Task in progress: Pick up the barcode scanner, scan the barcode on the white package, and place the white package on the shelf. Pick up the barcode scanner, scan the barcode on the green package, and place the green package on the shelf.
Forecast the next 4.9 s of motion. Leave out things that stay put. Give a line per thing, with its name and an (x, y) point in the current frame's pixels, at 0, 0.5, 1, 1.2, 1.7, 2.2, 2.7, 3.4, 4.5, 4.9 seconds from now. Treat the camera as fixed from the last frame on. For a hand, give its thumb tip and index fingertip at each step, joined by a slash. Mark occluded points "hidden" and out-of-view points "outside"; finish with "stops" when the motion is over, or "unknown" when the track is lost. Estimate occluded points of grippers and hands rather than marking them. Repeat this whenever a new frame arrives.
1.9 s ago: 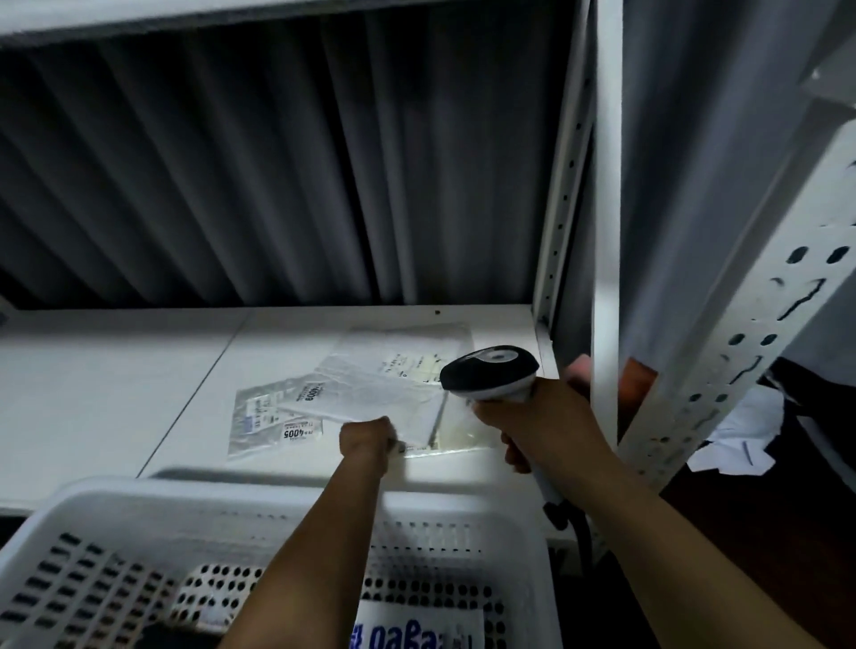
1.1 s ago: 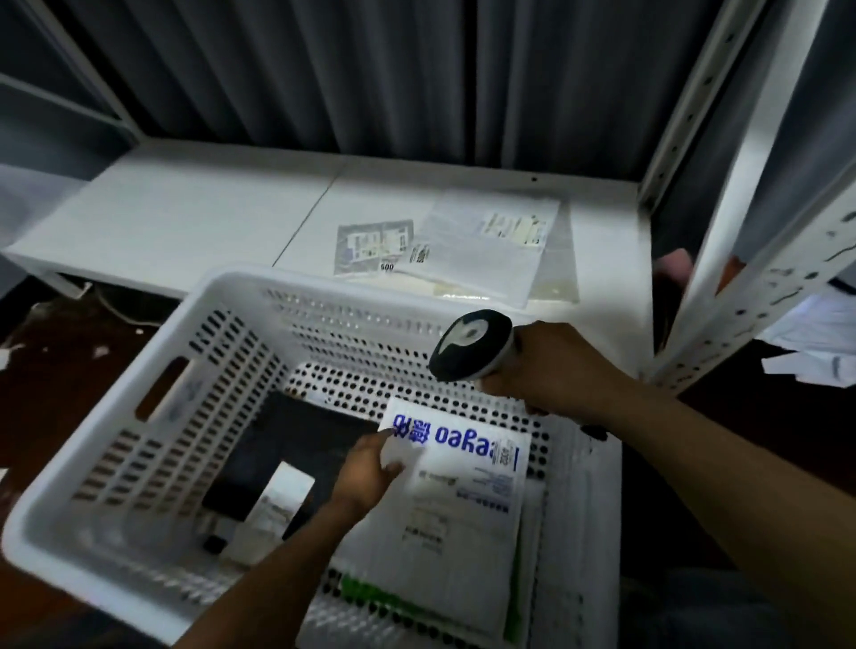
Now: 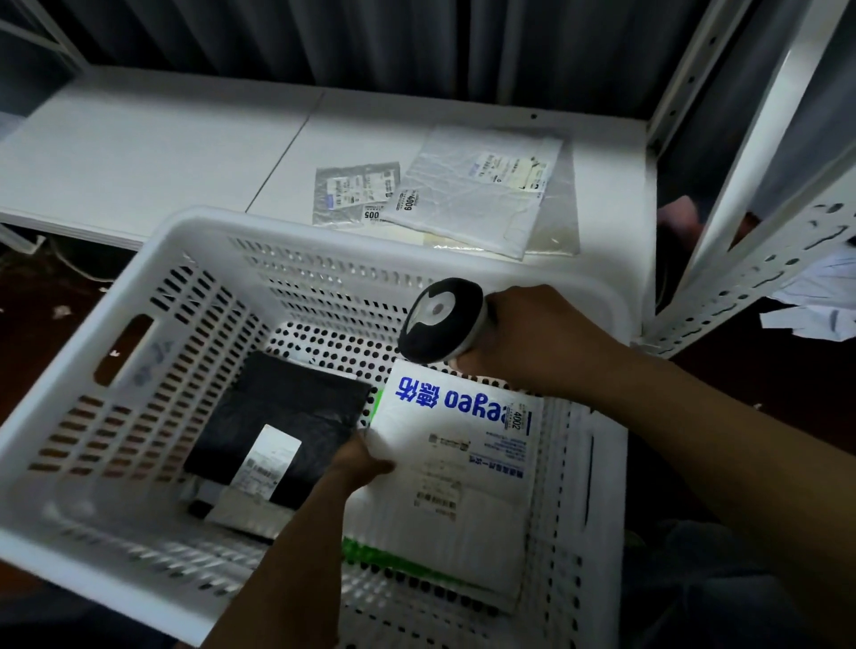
black and gray barcode scanner: (449, 325) (439, 295) (455, 285) (448, 277) (426, 276) (423, 256) (660, 81) (635, 133) (453, 366) (448, 352)
white package with blue lettering: (445, 476) (428, 487) (77, 504) outside outside outside (354, 114) (504, 158) (527, 189) (527, 189)
green package: (395, 563) (395, 563) (395, 563) (395, 563) (395, 563) (395, 563) (395, 563) hidden (448, 493) (454, 493)
left hand: (390, 470)/(365, 435) (379, 431)/(379, 408) (127, 418)/(106, 380) (64, 412)/(39, 376) outside (28, 391)/outside (291, 183)/(273, 154) (450, 164)/(435, 160) (402, 472)/(397, 449) (415, 466)/(399, 456)
right hand: (452, 350)/(486, 355) (436, 339)/(449, 313) (435, 336)/(458, 350) (423, 333)/(452, 351) (410, 328)/(441, 358) (404, 308)/(442, 336) (615, 116)/(628, 146) (616, 153)/(632, 175) (460, 392)/(466, 374) (452, 375)/(459, 356)

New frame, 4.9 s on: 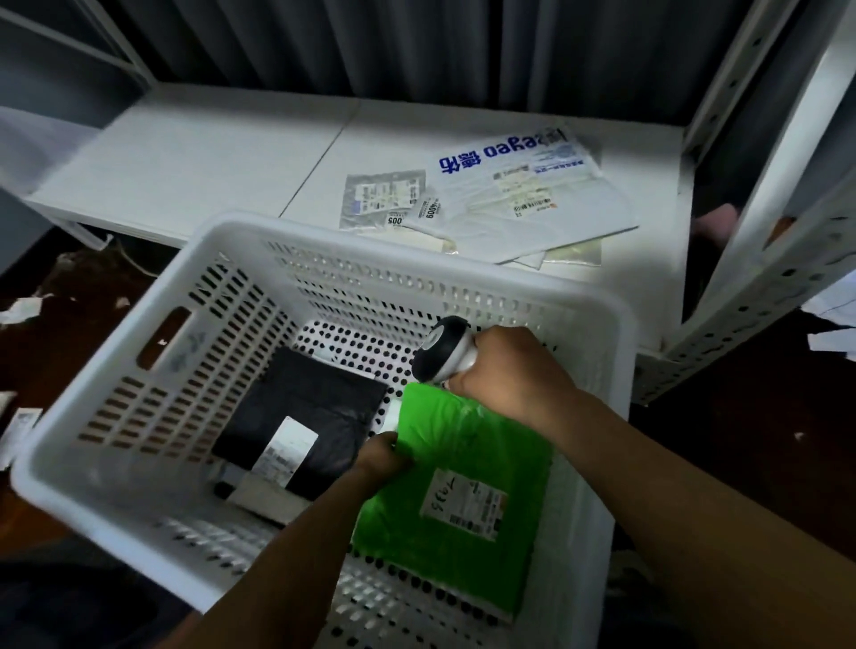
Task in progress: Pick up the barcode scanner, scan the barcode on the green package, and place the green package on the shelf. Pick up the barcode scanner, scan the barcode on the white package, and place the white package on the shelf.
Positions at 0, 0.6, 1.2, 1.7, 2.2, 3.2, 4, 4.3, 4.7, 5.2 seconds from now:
black and gray barcode scanner: (447, 353) (450, 303) (500, 189) (508, 161) (638, 105) (676, 164) (434, 385) (438, 381) (434, 367) (412, 350)
green package: (455, 495) (313, 445) outside outside (248, 122) (557, 158) (510, 203) stops
white padded package labeled 4003: hidden hidden hidden hidden hidden hidden hidden (398, 506) (360, 517) hidden
left hand: (420, 465)/(406, 455) (266, 399)/(268, 379) (27, 206)/(17, 178) (38, 183)/(31, 158) (228, 173)/(222, 157) (483, 178)/(453, 164) (391, 486)/(377, 454) (394, 490)/(390, 443) (394, 462)/(372, 438) (288, 421)/(279, 437)
right hand: (449, 376)/(458, 359) (445, 356)/(463, 340) (452, 247)/(469, 255) (462, 216)/(479, 238) (608, 156)/(629, 169) (658, 180)/(670, 195) (436, 416)/(453, 402) (450, 404)/(457, 404) (441, 390)/(454, 385) (401, 399)/(425, 376)

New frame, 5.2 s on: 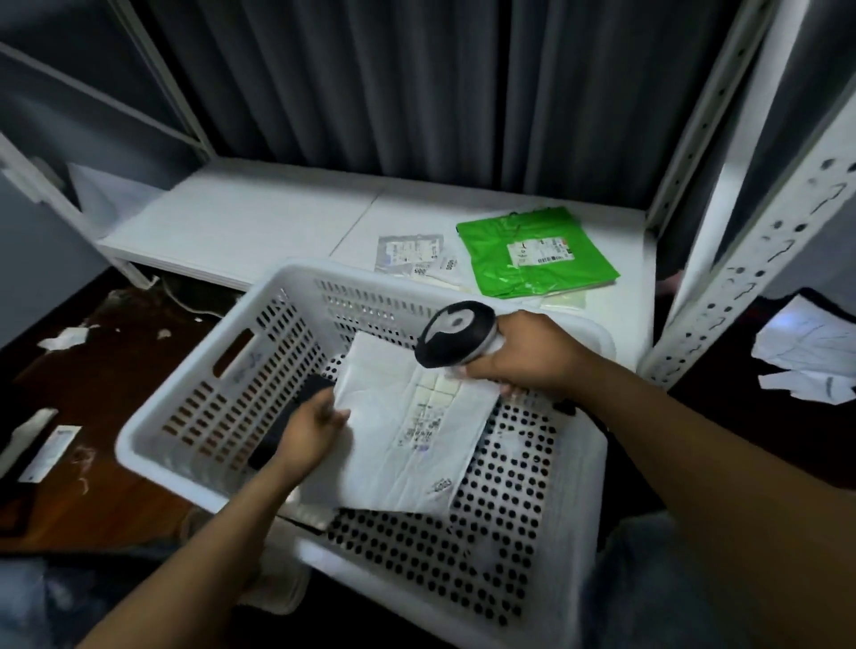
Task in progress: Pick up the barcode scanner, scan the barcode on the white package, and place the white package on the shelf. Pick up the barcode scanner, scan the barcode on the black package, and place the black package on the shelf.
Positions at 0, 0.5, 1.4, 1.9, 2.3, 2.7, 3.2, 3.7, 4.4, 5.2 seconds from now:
black and gray barcode scanner: (463, 339) (460, 316) (464, 281) (458, 273) (468, 266) (565, 208) (634, 216) (615, 225) (587, 234) (370, 333)
white padded package labeled 4003: (401, 428) (388, 410) (335, 296) (317, 301) (333, 300) (420, 240) (514, 233) (520, 255) (526, 255) (548, 250)
black package: (288, 422) (288, 422) (288, 422) (288, 422) (288, 422) (288, 422) (288, 422) (288, 422) (288, 422) (334, 403)
left hand: (349, 409)/(345, 418) (327, 322)/(326, 289) (270, 317)/(276, 278) (243, 290)/(253, 245) (251, 290)/(261, 245) (340, 261)/(344, 232) (481, 229)/(474, 209) (501, 261)/(486, 245) (531, 270)/(503, 258) (314, 418)/(295, 401)
right hand: (456, 369)/(470, 358) (457, 358)/(466, 352) (455, 314)/(464, 304) (450, 302)/(480, 303) (458, 298)/(486, 296) (541, 231)/(553, 237) (609, 228)/(620, 240) (597, 235)/(603, 244) (573, 247)/(582, 257) (368, 351)/(381, 345)

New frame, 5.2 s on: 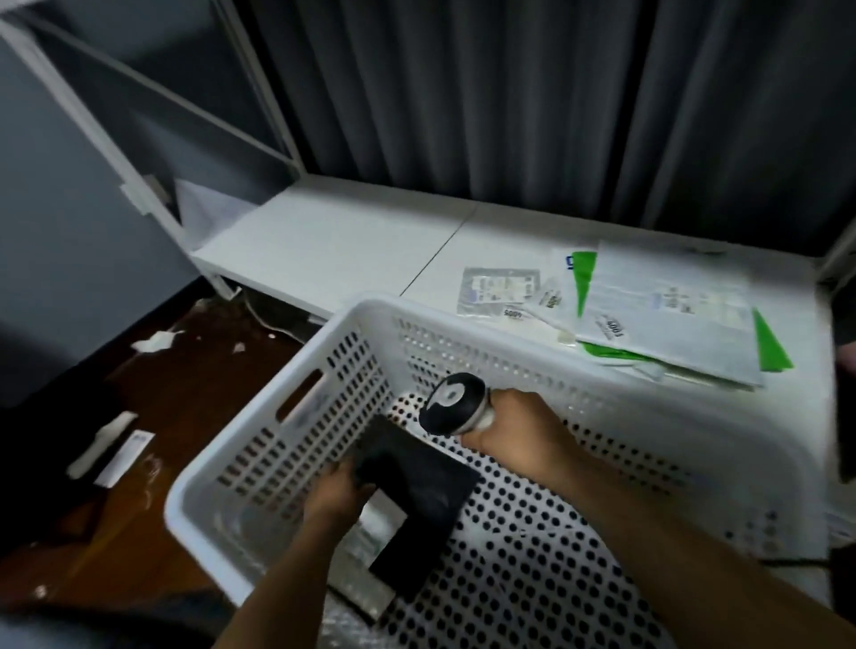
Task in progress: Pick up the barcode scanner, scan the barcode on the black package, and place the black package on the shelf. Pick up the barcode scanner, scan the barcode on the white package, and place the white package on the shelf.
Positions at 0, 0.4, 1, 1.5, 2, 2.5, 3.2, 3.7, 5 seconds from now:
black and gray barcode scanner: (459, 408) (444, 420) (453, 429) (495, 394) (578, 445) (637, 415) (640, 397) (742, 324) (744, 288)
black package: (408, 498) (398, 501) (424, 508) (424, 486) (430, 422) (368, 393) (318, 363) (413, 345) (648, 300)
left hand: (377, 481)/(357, 454) (374, 485)/(335, 457) (386, 500)/(361, 487) (384, 461)/(375, 457) (317, 454)/(319, 422) (319, 454)/(303, 416) (271, 433)/(254, 405) (370, 389)/(357, 356) (603, 310)/(598, 286)
right hand: (455, 434)/(471, 424) (437, 442)/(449, 434) (443, 449)/(456, 446) (482, 417)/(492, 416) (549, 498)/(543, 443) (591, 456)/(597, 433) (606, 446)/(613, 457) (699, 368)/(710, 382) (720, 304)/(737, 305)

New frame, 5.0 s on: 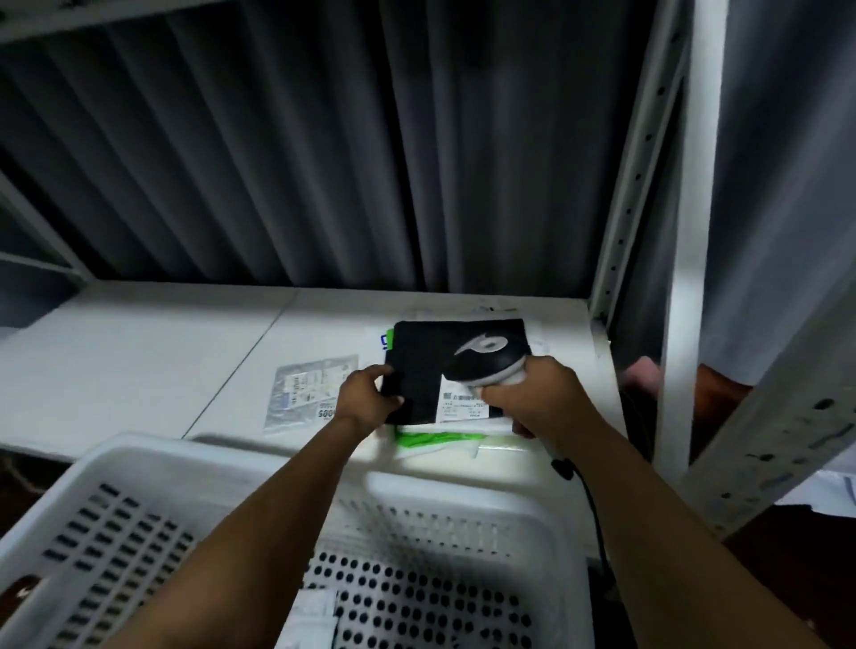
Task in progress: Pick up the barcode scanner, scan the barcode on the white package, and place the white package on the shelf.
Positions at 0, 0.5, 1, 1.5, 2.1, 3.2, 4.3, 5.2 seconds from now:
black and gray barcode scanner: (491, 365) (237, 548) (262, 584) (231, 576) outside outside (374, 380) (292, 411)
black package: (452, 371) (473, 364) stops
small white package: hidden hidden outside outside outside outside (255, 382) (278, 398)
left hand: (400, 398)/(393, 371) outside/(198, 635) outside outside outside outside (209, 421)/(198, 406) (187, 452)/(192, 426)
right hand: (474, 387)/(491, 383) (241, 574)/(268, 558) (258, 619)/(274, 586) (222, 632)/(241, 588) outside outside (357, 407)/(374, 416) (281, 440)/(305, 444)

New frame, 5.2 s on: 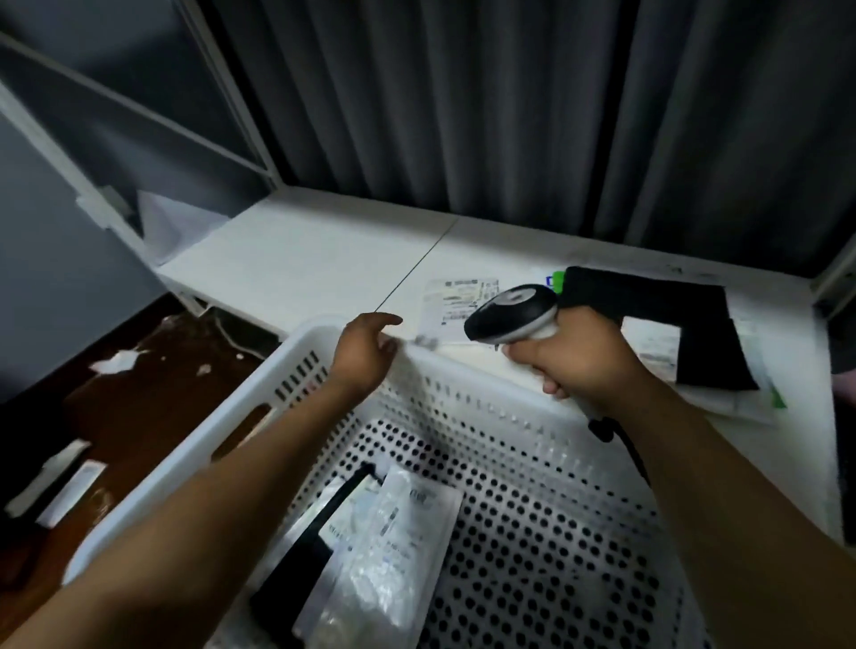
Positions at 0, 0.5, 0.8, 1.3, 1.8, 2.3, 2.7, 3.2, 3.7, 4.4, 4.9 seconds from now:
black and gray barcode scanner: (519, 322) (446, 469) (457, 467) (442, 421) (484, 490) (518, 535) (539, 467) (551, 457) (610, 362) (560, 294) (536, 297)
long glossy white package: (388, 565) (385, 579) (397, 565) (330, 552) hidden hidden hidden hidden (126, 570) (474, 270) (478, 297)
left hand: (392, 339)/(395, 319) (384, 557)/(367, 528) (388, 561)/(360, 536) (338, 503)/(343, 497) (265, 600)/(272, 499) (184, 509)/(198, 472) (160, 493)/(157, 476) (167, 496)/(175, 479) (243, 427)/(258, 406) (436, 299)/(433, 287) (432, 300)/(425, 280)
right hand: (504, 346)/(526, 356) (434, 497)/(445, 483) (445, 490)/(455, 485) (424, 454)/(440, 456) (420, 549)/(447, 488) (458, 599)/(475, 551) (489, 526)/(508, 526) (493, 503)/(514, 539) (556, 400)/(570, 412) (536, 308)/(550, 320) (515, 312)/(531, 323)

